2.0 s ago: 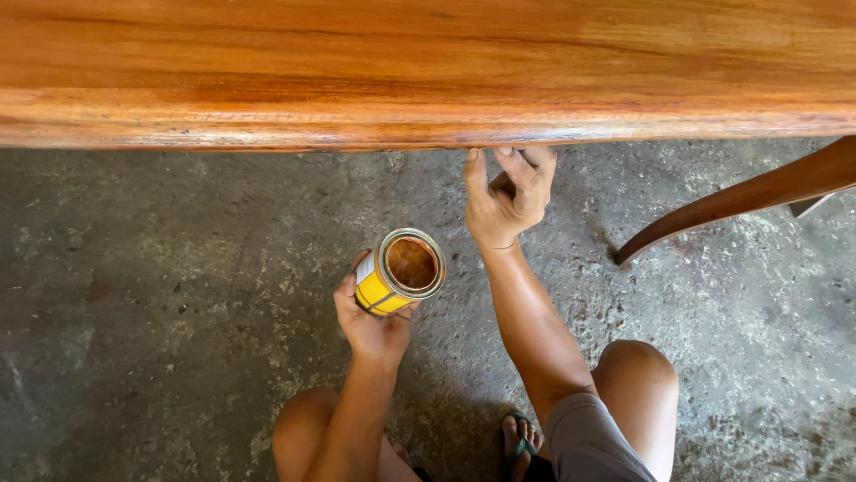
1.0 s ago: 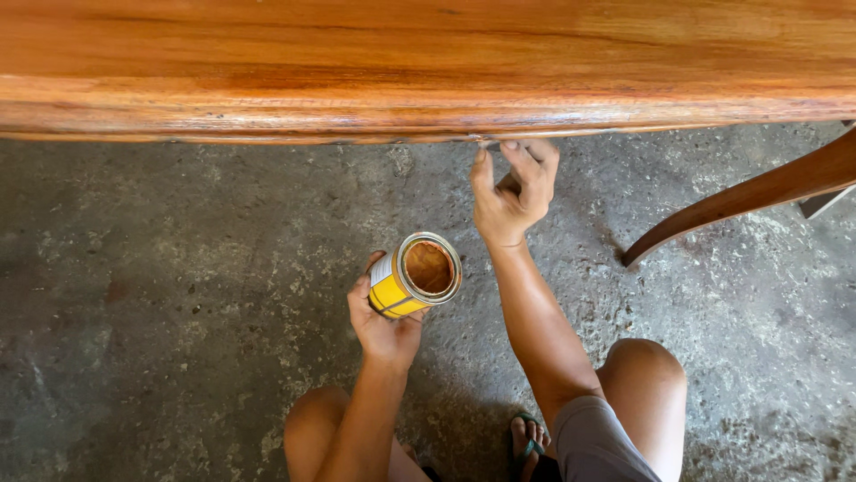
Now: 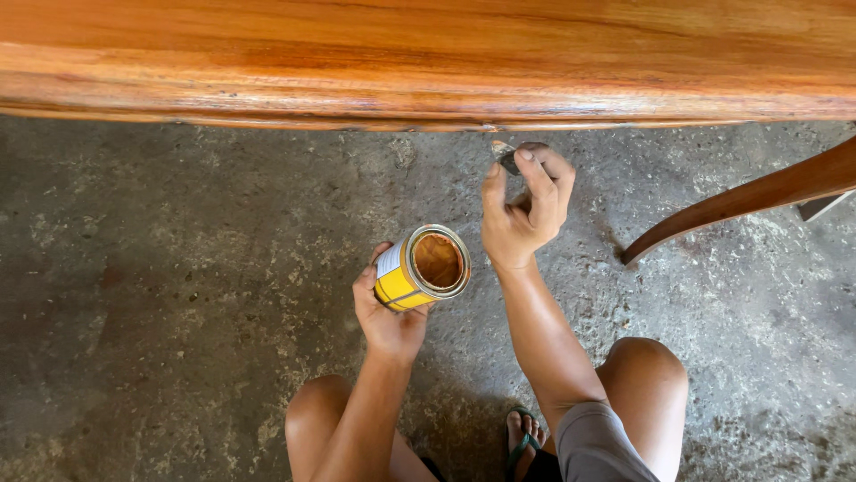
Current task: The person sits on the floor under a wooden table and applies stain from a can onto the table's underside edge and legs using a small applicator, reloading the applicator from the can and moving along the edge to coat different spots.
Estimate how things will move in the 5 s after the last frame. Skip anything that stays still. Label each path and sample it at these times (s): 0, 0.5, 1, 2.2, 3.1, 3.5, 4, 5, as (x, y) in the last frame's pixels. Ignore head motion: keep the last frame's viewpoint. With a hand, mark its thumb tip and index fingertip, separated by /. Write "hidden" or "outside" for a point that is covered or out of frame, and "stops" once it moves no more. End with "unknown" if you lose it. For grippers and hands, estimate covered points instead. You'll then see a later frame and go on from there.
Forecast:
small black-handled knife: (510, 159) (524, 167) (519, 159) (537, 157) (542, 155) (544, 158) (505, 145) (517, 165)
right hand: (496, 164)/(521, 154) (523, 181)/(532, 162) (519, 171)/(532, 152) (539, 178)/(530, 151) (534, 172)/(532, 151) (532, 178)/(547, 155) (501, 157)/(512, 144) (530, 177)/(527, 151)

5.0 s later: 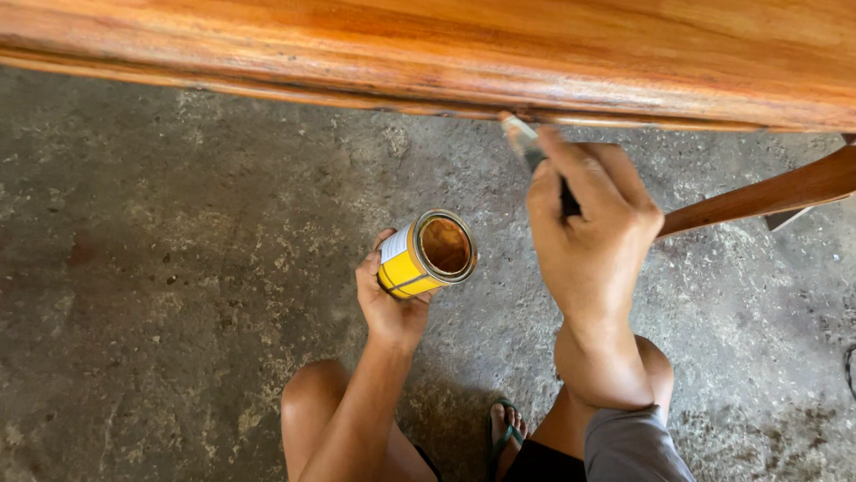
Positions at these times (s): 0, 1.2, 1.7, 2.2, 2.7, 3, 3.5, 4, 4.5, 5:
open yellow-labeled tin can: (427, 254) (427, 256) (416, 271) (426, 276) (420, 270) (409, 263) (408, 267) (404, 264) stops
small black-handled knife: (536, 158) (557, 152) (492, 253) (486, 281) (501, 259) (505, 223) (509, 158) (501, 145) (485, 151) (493, 158)
left hand: (370, 254)/(391, 232) (372, 257)/(392, 233) (356, 264)/(378, 233) (368, 268)/(390, 237) (359, 266)/(381, 235) (346, 264)/(367, 235) (348, 270)/(368, 243) (345, 269)/(364, 239) stops
right hand: (548, 172)/(548, 145) (563, 165)/(572, 134) (508, 255)/(507, 238) (489, 278)/(484, 264) (503, 259)/(494, 239) (500, 223)/(504, 211) (495, 169)/(517, 148) (486, 150)/(511, 137) (479, 166)/(498, 144) (503, 178)/(510, 151)

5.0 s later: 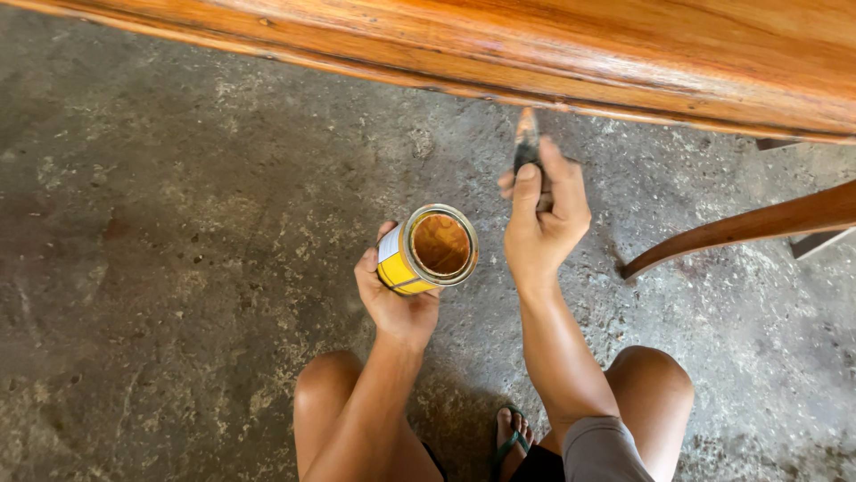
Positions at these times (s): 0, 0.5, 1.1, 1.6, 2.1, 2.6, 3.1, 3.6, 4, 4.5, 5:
open yellow-labeled tin can: (427, 250) (424, 250) (419, 252) (414, 249) (416, 254) (466, 261) (477, 237) (465, 242) (506, 230) (451, 189) (378, 184)
small black-handled knife: (527, 150) (504, 130) (497, 147) (517, 158) (572, 243) (566, 265) (630, 228) (641, 202) (647, 186) (591, 172) (502, 170)
left hand: (371, 250)/(390, 224) (367, 252)/(387, 224) (362, 251)/(383, 226) (358, 253)/(380, 226) (389, 249)/(434, 229) (453, 247)/(479, 237) (469, 227)/(505, 221) (467, 232)/(482, 216) (501, 224)/(524, 202) (421, 198)/(457, 170) (332, 186)/(370, 167)
right hand: (536, 170)/(544, 144) (503, 153)/(510, 125) (493, 166)/(506, 137) (518, 174)/(525, 143) (567, 248)/(580, 239) (582, 271)/(577, 262) (640, 244)/(645, 232) (644, 219)/(657, 197) (645, 195)/(650, 178) (587, 180)/(590, 167) (513, 175)/(511, 166)

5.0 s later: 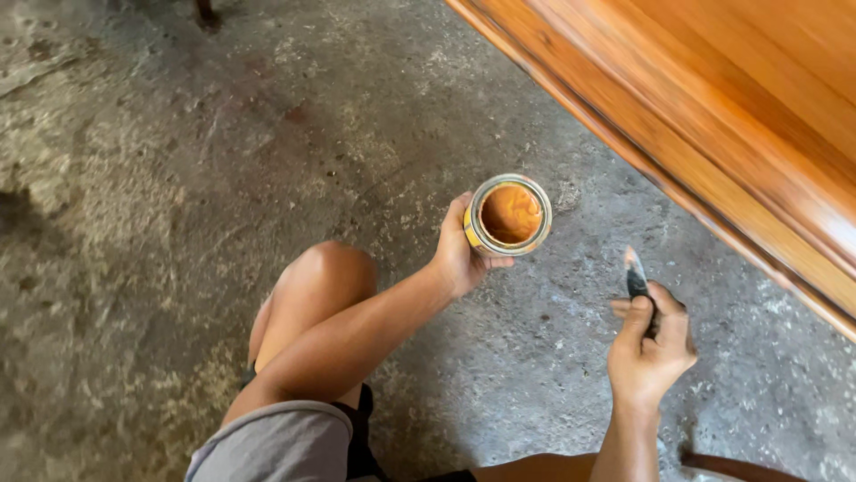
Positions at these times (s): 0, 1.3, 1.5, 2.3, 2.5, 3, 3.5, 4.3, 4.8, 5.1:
open yellow-labeled tin can: (507, 217) (400, 185) (405, 186) (402, 255) (402, 250) (401, 239) (404, 236) (401, 233) (395, 230) (396, 227)
small black-handled knife: (638, 287) (449, 226) (425, 206) (408, 232) (402, 230) (424, 223) (510, 205) (565, 169) (556, 164) (547, 171)
left hand: (467, 193)/(511, 197) (389, 154)/(424, 181) (383, 145)/(412, 161) (380, 202)/(409, 215) (378, 199)/(407, 212) (374, 195)/(403, 204) (373, 196)/(403, 202) (370, 195)/(400, 202) (366, 191)/(395, 198) (364, 191)/(393, 196)
right hand: (645, 299)/(650, 289) (445, 236)/(462, 223) (416, 220)/(438, 200) (401, 246)/(414, 233) (391, 243)/(404, 230) (420, 234)/(434, 209) (522, 227)/(512, 205) (567, 198)/(556, 146) (552, 185)/(539, 143) (550, 195)/(539, 155)

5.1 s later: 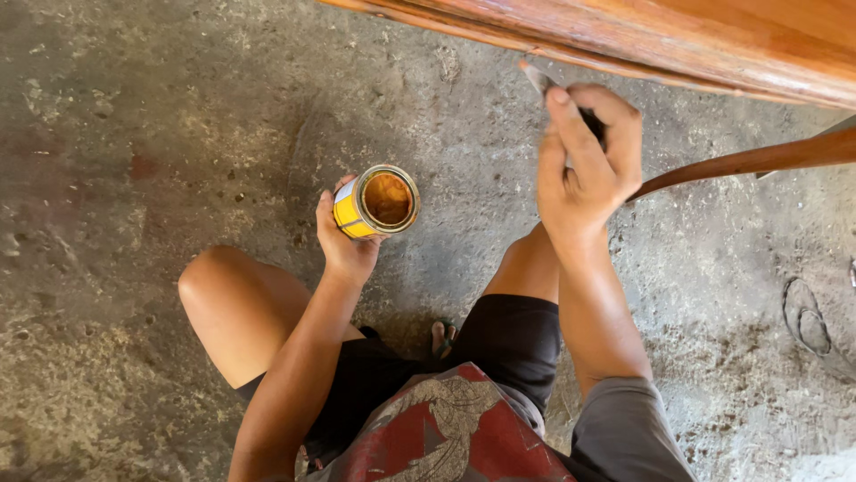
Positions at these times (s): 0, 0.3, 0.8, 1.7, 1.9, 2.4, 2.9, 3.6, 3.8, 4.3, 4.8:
open yellow-labeled tin can: (376, 202) (373, 202) (373, 201) (333, 197) (338, 193) (347, 195) (337, 195) (322, 191) (320, 191) (319, 191) (330, 192)
small black-handled knife: (559, 98) (546, 83) (418, 204) (526, 186) (564, 130) (528, 116) (544, 103) (535, 107) (534, 104) (528, 89) (554, 121)
left hand: (323, 193)/(352, 179) (320, 193)/(349, 178) (321, 191)/(349, 175) (292, 184)/(327, 166) (292, 189)/(334, 169) (298, 187)/(344, 167) (288, 193)/(332, 173) (277, 190)/(320, 167) stops
right hand: (561, 111)/(558, 92) (559, 110)/(557, 86) (437, 225)/(408, 204) (531, 195)/(533, 176) (568, 148)/(580, 118) (528, 133)/(540, 102) (538, 118)/(555, 98) (517, 131)/(542, 102) (517, 128)/(539, 101) (525, 113)/(534, 89) (558, 136)/(573, 104)

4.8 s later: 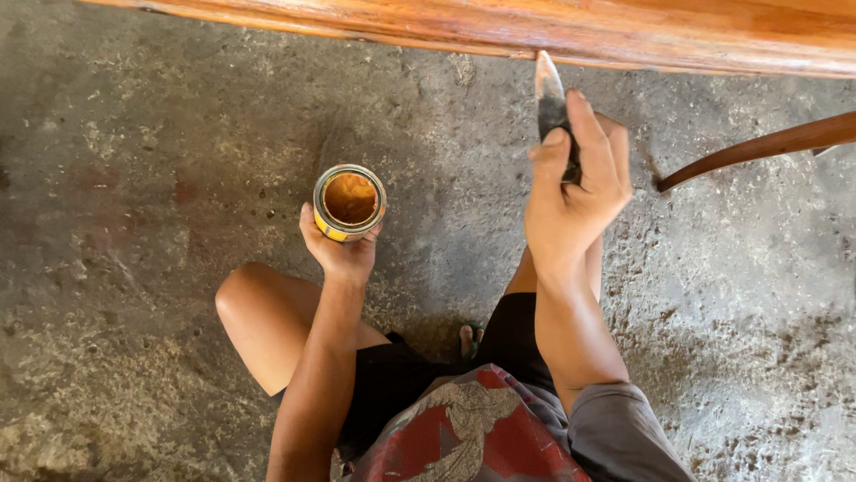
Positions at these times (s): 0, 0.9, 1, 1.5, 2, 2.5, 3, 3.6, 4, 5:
open yellow-labeled tin can: (349, 204) (353, 208) (353, 208) (352, 209) (355, 208) (354, 206) (357, 206) (357, 204) (358, 199) (450, 251)
small black-handled knife: (555, 118) (667, 76) (669, 77) (656, 79) (652, 75) (646, 72) (628, 72) (654, 66) (582, 64) (485, 233)
left hand: (305, 205)/(343, 180) (306, 209)/(344, 184) (308, 209)/(345, 184) (305, 210)/(342, 184) (309, 209)/(348, 185) (308, 209)/(345, 185) (310, 207)/(349, 183) (310, 205)/(351, 183) (312, 203)/(349, 181) (430, 218)/(452, 226)
right hand: (561, 133)/(572, 100) (623, 63)/(613, 40) (623, 65)/(606, 47) (612, 71)/(594, 59) (618, 75)/(597, 47) (603, 70)/(591, 44) (601, 92)/(578, 55) (607, 77)/(590, 32) (575, 90)/(552, 64) (465, 234)/(464, 224)

